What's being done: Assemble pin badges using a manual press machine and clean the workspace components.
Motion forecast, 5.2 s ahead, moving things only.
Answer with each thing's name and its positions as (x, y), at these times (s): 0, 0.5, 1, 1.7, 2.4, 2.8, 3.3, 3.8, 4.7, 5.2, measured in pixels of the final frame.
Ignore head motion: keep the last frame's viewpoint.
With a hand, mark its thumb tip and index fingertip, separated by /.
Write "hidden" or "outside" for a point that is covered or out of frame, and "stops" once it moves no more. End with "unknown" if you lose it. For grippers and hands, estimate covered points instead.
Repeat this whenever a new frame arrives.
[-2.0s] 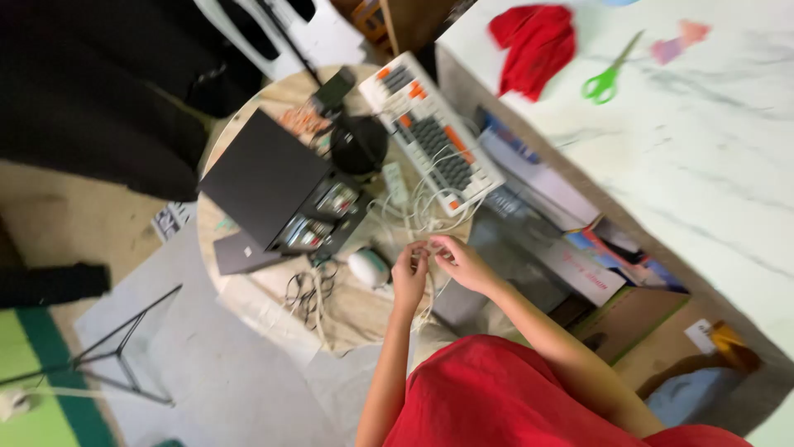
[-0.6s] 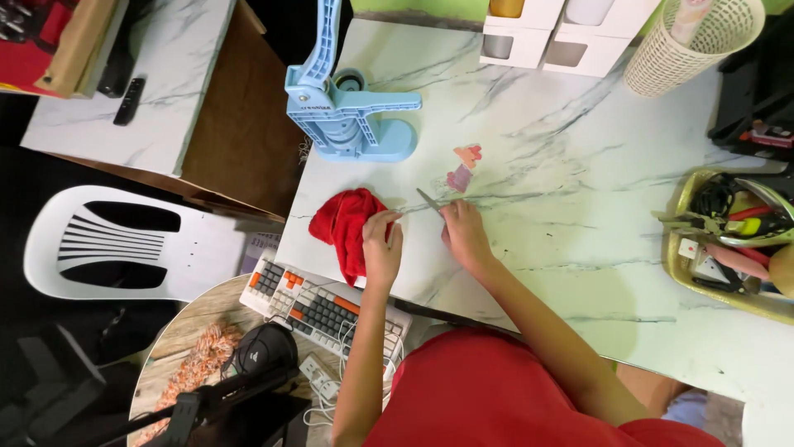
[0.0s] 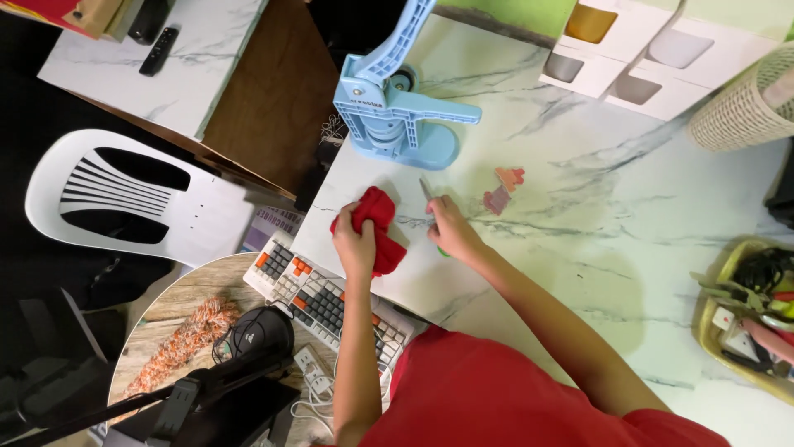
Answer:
red cloth: (373, 228) (424, 204) (547, 253) (445, 357) outside outside outside outside outside outside
green-handled scissors: (433, 217) (449, 245) (468, 277) stops
left hand: (365, 221)/(357, 203) (420, 225)/(411, 189) (531, 251)/(521, 229) (399, 350)/(407, 334) outside outside outside outside outside outside
right hand: (433, 227)/(430, 211) (451, 199)/(419, 196) (548, 221)/(533, 213) (475, 316)/(453, 298) outside outside outside outside outside outside

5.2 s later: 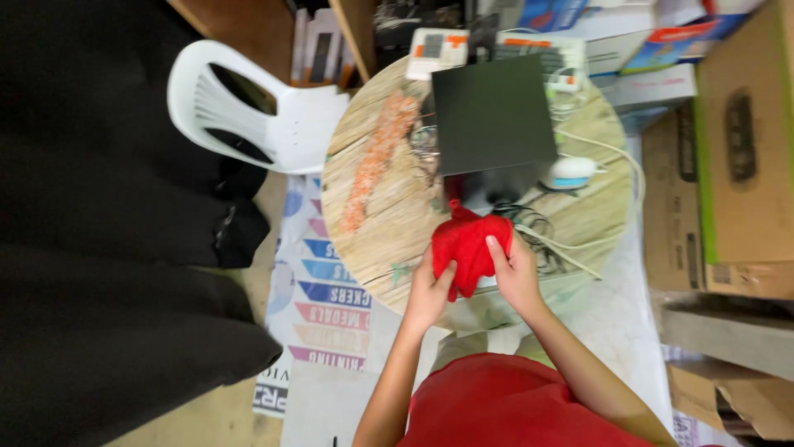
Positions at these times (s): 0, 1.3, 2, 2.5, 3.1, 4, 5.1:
red cloth: (469, 248) (778, 291) outside outside outside outside outside
left hand: (452, 262)/(448, 236) outside outside outside outside outside outside
right hand: (491, 238)/(487, 232) outside outside outside outside outside outside

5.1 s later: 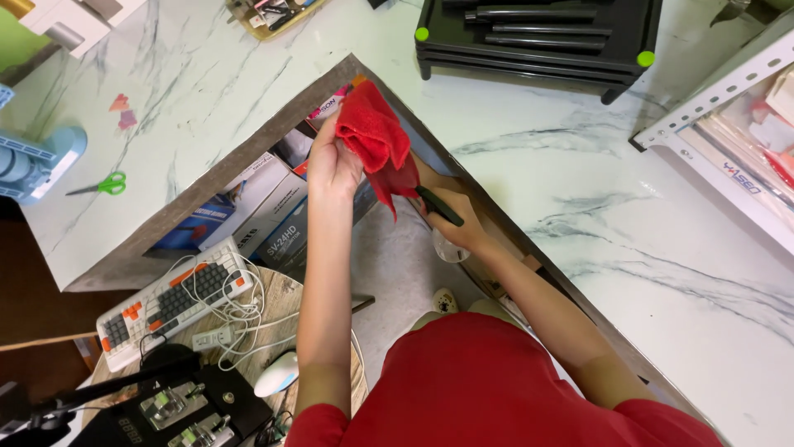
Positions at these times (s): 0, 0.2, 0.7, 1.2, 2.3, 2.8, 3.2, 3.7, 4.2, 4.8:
red cloth: (376, 139) (400, 149) (429, 169) (423, 178) (252, 199) (266, 210) (260, 214) (260, 214) (260, 214) (247, 204)
green-handled scissors: (103, 186) (103, 186) (103, 186) (103, 186) (103, 186) (103, 186) (103, 186) (103, 186) (103, 186) (131, 250)
clear spray bottle with black trigger: (447, 230) (450, 208) (512, 130) (486, 124) hidden hidden hidden hidden hidden hidden
pink and purple paper cutouts: (123, 112) (123, 112) (123, 112) (123, 112) (123, 112) (126, 165) (142, 162) (181, 106) (178, 78) (178, 78)
left hand: (339, 111)/(349, 97) (372, 123)/(381, 113) (415, 146)/(422, 135) (415, 144)/(424, 133) (159, 196)/(177, 187) (171, 220)/(164, 221) (168, 185)/(146, 180) (205, 125)/(176, 110) (159, 144)/(154, 139) (152, 240)/(145, 241)
right hand: (429, 213)/(423, 205) (436, 191)/(430, 179) (488, 117)/(514, 93) (443, 177)/(447, 162) (207, 168)/(206, 163) (158, 200)/(142, 194) (161, 180)/(148, 173) (184, 112)/(170, 101) (183, 155)/(165, 141) (152, 210)/(139, 215)

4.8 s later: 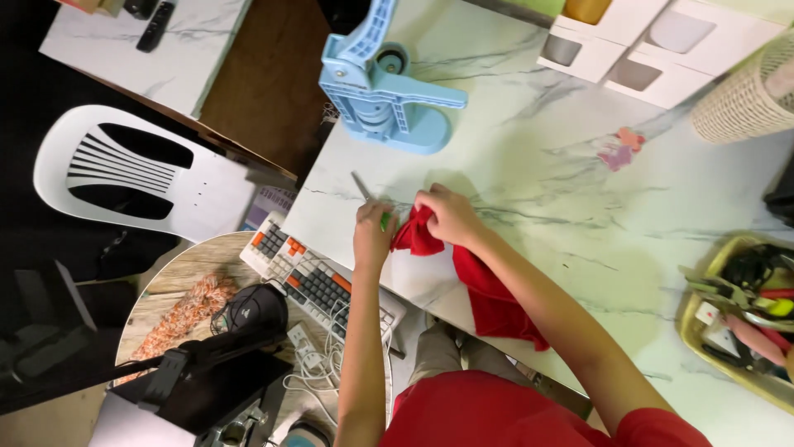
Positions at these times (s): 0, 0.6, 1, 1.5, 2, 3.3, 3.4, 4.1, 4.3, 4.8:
red cloth: (478, 276) (470, 205) (473, 220) (516, 268) (505, 160) (546, 220) (549, 224) (558, 234) (560, 243) (561, 245)
light blue badge press: (378, 102) (377, 101) (414, 108) (482, 161) (491, 174) (483, 167) (483, 166) (490, 171) (490, 175) (497, 175)
left hand: (394, 217)/(390, 210) (396, 143)/(388, 127) (438, 139)/(430, 148) (511, 216)/(488, 190) (478, 188)/(460, 143) (486, 151)/(484, 118) (485, 149)/(481, 115) (489, 156)/(483, 120) (490, 157)/(484, 122) (495, 169)/(479, 136)
right hand: (433, 216)/(421, 210) (447, 123)/(451, 87) (458, 171)/(469, 147) (546, 265)/(547, 245) (499, 196)/(509, 159) (496, 180)/(504, 149) (488, 189)/(503, 150) (496, 179)/(500, 171) (509, 182)/(522, 173) (502, 171)/(514, 157)

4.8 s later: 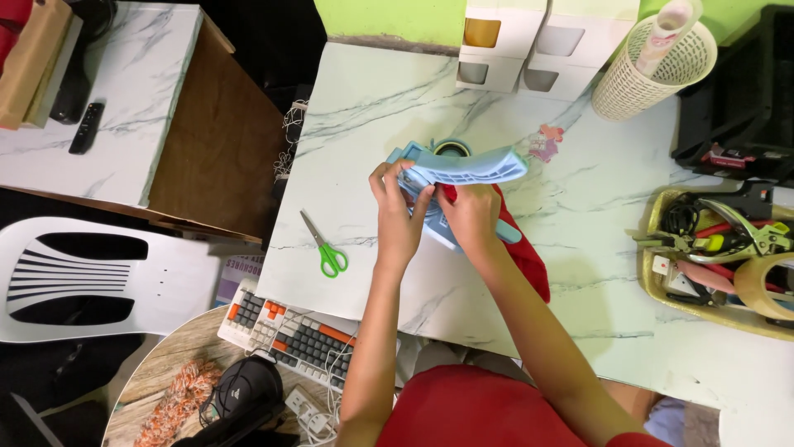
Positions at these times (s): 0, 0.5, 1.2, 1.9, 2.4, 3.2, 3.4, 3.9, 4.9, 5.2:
red cloth: (515, 242) (518, 242) (518, 245) (493, 250) (499, 247) (512, 241) (514, 240) (490, 248) (498, 254) (480, 248)
right hand: (440, 188)/(446, 173) (441, 186)/(450, 169) (444, 191)/(438, 171) (434, 209)/(433, 184) (440, 197)/(434, 179) (436, 187)/(440, 168) (436, 187)/(445, 170) (441, 191)/(440, 180) (447, 198)/(439, 182) (486, 266)/(476, 256)

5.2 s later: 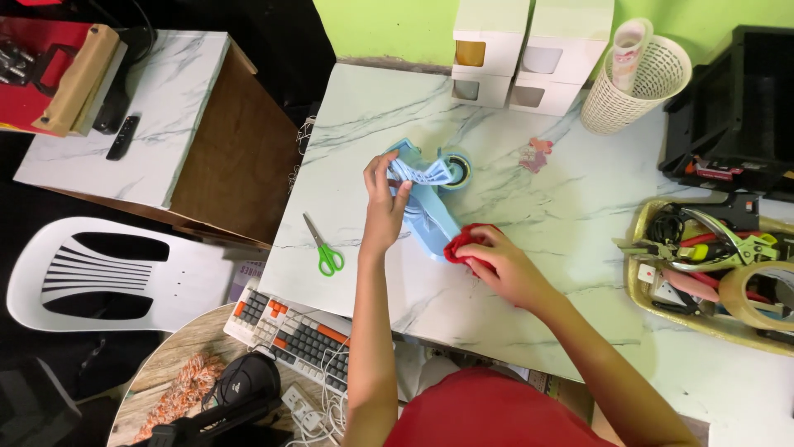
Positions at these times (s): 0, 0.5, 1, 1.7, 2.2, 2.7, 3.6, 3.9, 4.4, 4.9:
red cloth: (463, 245) (496, 258) (473, 258) (476, 244) (476, 232) (459, 221) (430, 212) (433, 215) (421, 217) (426, 213)
light blue badge press: (422, 199) (416, 192) (408, 184) (411, 185) (412, 188) (417, 192) (422, 186) (420, 186) (417, 205) (416, 205)
left hand: (410, 182)/(396, 152) (424, 187)/(388, 160) (399, 180)/(399, 167) (410, 181)/(404, 163) (409, 181)/(408, 166) (417, 186)/(416, 175) (388, 184)/(419, 150) (404, 176)/(412, 149) (401, 182)/(405, 154) (400, 191)/(374, 163)
right hand: (468, 262)/(459, 252) (435, 213)/(432, 195) (414, 212)/(415, 192) (434, 180)/(440, 164) (426, 184)/(430, 157) (424, 117)/(415, 129) (442, 174)/(426, 165) (457, 169)/(443, 164) (423, 145)/(402, 170) (430, 137)/(407, 175)

